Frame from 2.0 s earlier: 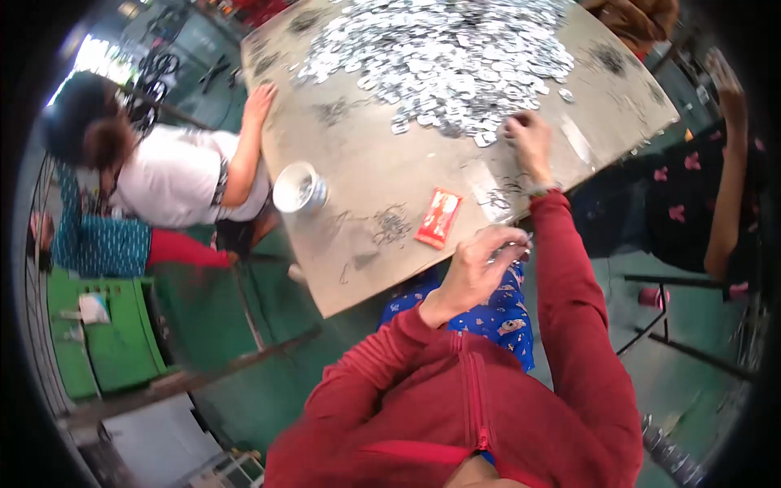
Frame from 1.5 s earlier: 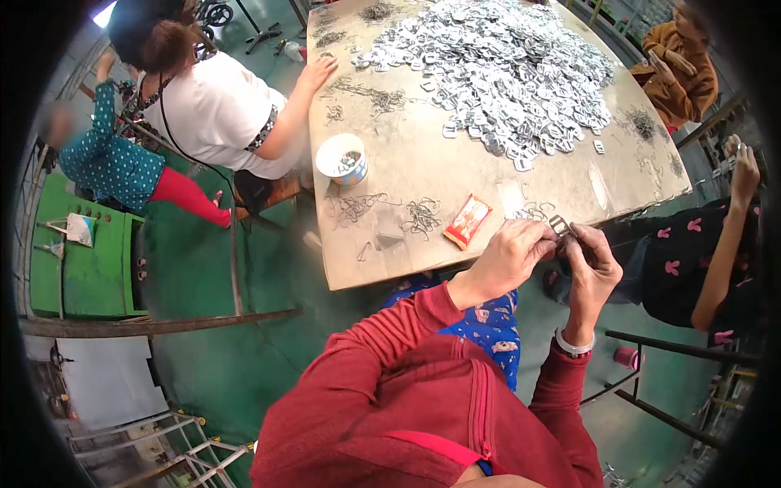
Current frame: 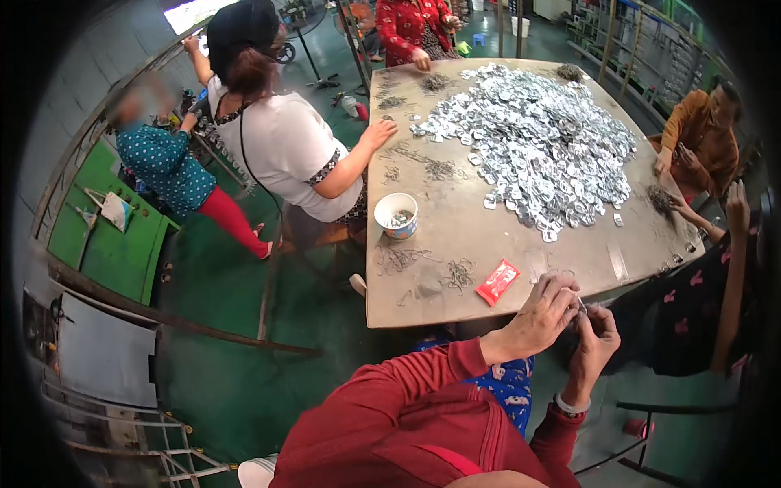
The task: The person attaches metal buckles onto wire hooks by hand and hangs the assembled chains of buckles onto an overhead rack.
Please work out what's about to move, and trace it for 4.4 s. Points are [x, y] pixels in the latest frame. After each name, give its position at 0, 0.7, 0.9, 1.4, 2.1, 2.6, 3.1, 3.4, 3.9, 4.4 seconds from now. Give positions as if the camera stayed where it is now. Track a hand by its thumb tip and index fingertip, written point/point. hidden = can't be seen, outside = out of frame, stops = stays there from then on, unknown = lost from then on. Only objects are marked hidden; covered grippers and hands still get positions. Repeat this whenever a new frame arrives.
chain of metal buckles: [576, 317] [584, 296] [582, 290] [572, 280] [571, 263] [583, 274] [569, 330] [536, 335] [530, 299] [547, 294]
silver metal buckle: hidden hidden hidden [584, 254] [588, 285] [596, 296] [591, 331] [579, 334] [568, 323] [571, 318]
left hand: [573, 311]/[571, 303] [571, 298]/[572, 294] [568, 298]/[570, 293] [566, 288]/[568, 283] [490, 183]/[497, 176] [458, 170]/[456, 167] [499, 221]/[501, 218] [528, 269]/[533, 262] [394, 263]/[395, 258] [459, 194]/[457, 192]
right hand: [583, 312]/[588, 307] [591, 295]/[587, 293] [581, 236]/[584, 226] [589, 258]/[592, 247] [595, 295]/[598, 283] [603, 306]/[608, 296] [599, 341]/[606, 330] [588, 339]/[594, 329] [576, 330]/[581, 317] [579, 324]/[585, 314]

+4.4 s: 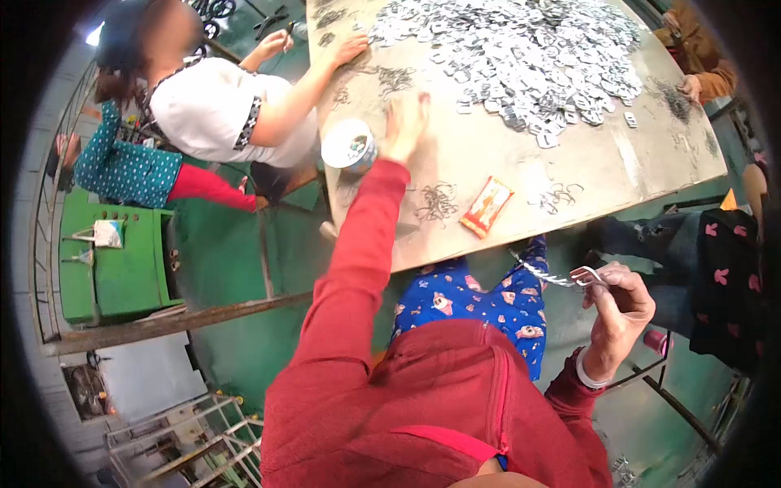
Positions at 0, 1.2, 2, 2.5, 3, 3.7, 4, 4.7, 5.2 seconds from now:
chain of metal buckles: [549, 276] [599, 239] [632, 449] hidden outside outside stops
silver metal buckle: [587, 277] [679, 270] hidden hidden hidden hidden hidden hidden hidden
left hand: [425, 102]/[423, 100] [686, 262]/[687, 246] [659, 374]/[662, 373] [574, 257]/[578, 254] [571, 256]/[579, 249] [565, 203]/[576, 197] [509, 102]/[510, 87] [603, 179]/[609, 161] [580, 164]/[585, 148]
right hand: [597, 284]/[605, 275] [682, 281]/[685, 267] unknown

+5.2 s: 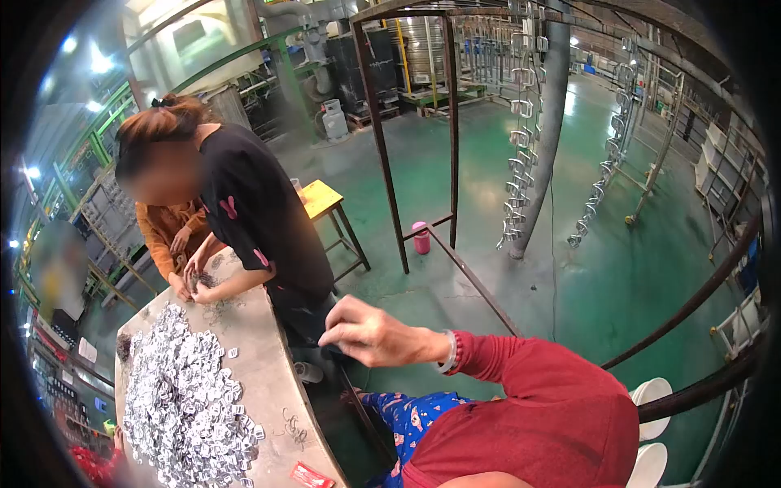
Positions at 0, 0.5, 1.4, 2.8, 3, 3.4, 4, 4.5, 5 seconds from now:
left hand: [250, 439]/[242, 431] [221, 484]/[216, 482] [231, 407]/[228, 406] [242, 480]/[247, 484] stops
right hand: [342, 340]/[327, 340] [337, 343]/[322, 344] [247, 334]/[246, 330] [241, 316]/[235, 302] [245, 297]/[245, 290] [241, 327]/[233, 306] [189, 296]/[188, 296] [245, 321]/[242, 318] [253, 331]/[253, 329]

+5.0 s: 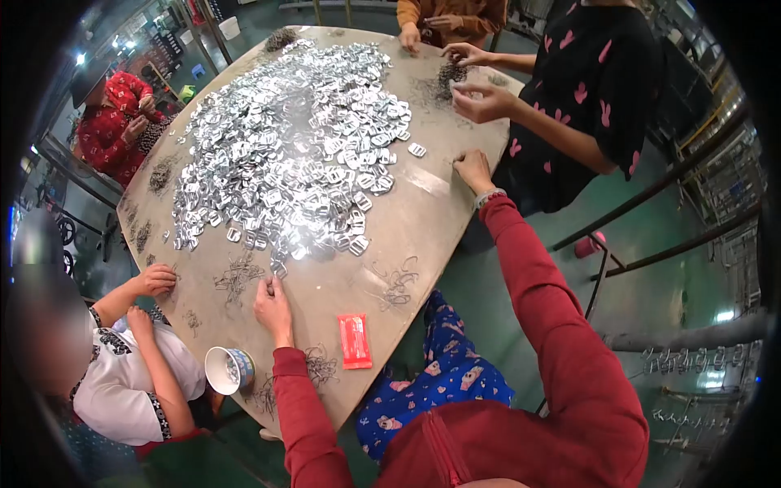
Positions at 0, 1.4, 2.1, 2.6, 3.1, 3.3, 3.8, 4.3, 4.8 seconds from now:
chain of metal buckles: hidden hidden [390, 225] [450, 289] [426, 336] [423, 347] [433, 361] [421, 358] [427, 351]
silver metal buckle: hidden hidden hidden hidden hidden hidden [392, 179] [403, 212] [428, 334]
left hand: [275, 278]/[273, 281] [374, 350]/[370, 345] [464, 195]/[461, 193] [443, 294]/[438, 290] [421, 342]/[414, 340] [414, 342]/[410, 339] [426, 359]/[427, 355] [418, 355]/[417, 350] [419, 358]/[418, 355]
right hand: [456, 163]/[456, 161] [369, 204]/[372, 202] [411, 224]/[407, 208] [461, 294]/[456, 281] [435, 344]/[432, 329] [435, 348]/[426, 318] [396, 184]/[391, 176] [403, 214]/[402, 205] [437, 338]/[430, 327]

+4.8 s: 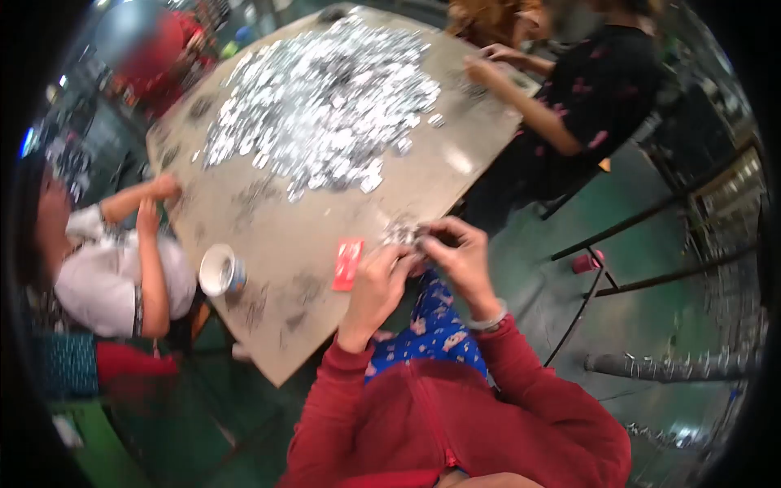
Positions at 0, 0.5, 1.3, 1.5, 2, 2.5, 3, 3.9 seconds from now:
chain of metal buckles: [416, 253] [406, 245] [455, 257] [458, 275] [440, 293] [444, 282] [424, 272] [413, 264]
silver metal buckle: [420, 235] [414, 235] [457, 248] [461, 266] [445, 280] [448, 267] hidden hidden
silver metal buckle: hidden hidden hidden hidden hidden hidden [373, 180] [413, 246]
left hand: [408, 258]/[407, 256] [363, 240]/[355, 222] [262, 206]/[259, 206] [246, 214]/[243, 215] [385, 243]/[390, 243] [443, 275]/[443, 269] [417, 272]/[421, 263] [405, 264]/[403, 263]
right hand: [427, 240]/[422, 230] [423, 238]/[423, 225] [470, 248]/[468, 239] [473, 264]/[470, 254] [456, 284]/[456, 272] [451, 275]/[451, 268] [387, 184]/[381, 176] [426, 250]/[418, 238]

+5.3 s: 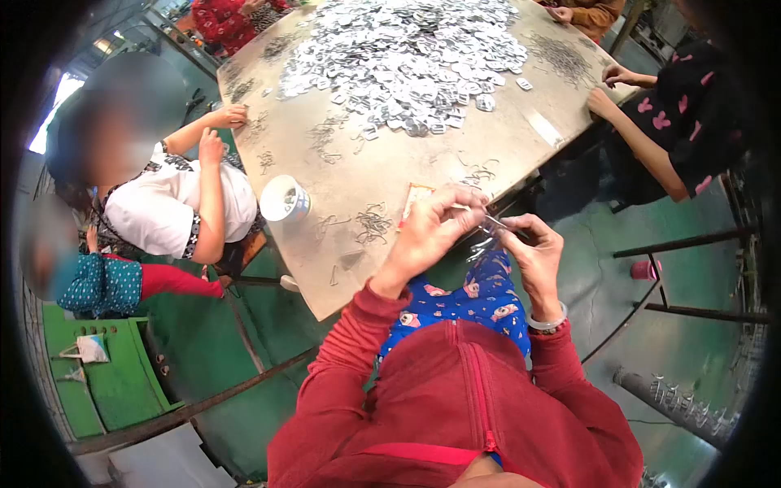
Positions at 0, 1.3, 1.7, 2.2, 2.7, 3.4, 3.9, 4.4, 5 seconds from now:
chain of metal buckles: [484, 240] [485, 239] [495, 217] [477, 222] [474, 232] [485, 243] [480, 229] [474, 238] [482, 223]
silver metal buckle: hidden [491, 97] [496, 193] [491, 206] [487, 222] [493, 230] hidden hidden hidden
silver metal buckle: hidden hidden hidden hidden hidden hidden hidden [456, 104] [487, 202]
left hand: [476, 210]/[477, 206] [483, 230]/[482, 226] [489, 220]/[487, 213] [466, 227]/[464, 211] [355, 131]/[353, 128] [480, 236]/[474, 229] [477, 224]/[478, 222] [470, 229]/[469, 223] [481, 219]/[476, 214]
right hand: [502, 231]/[503, 223] [495, 107]/[497, 104] [511, 199]/[509, 188] [500, 215]/[500, 206] [497, 229]/[498, 221] [494, 238]/[500, 221] [520, 177]/[513, 180] [457, 110]/[460, 97] [495, 204]/[496, 193]

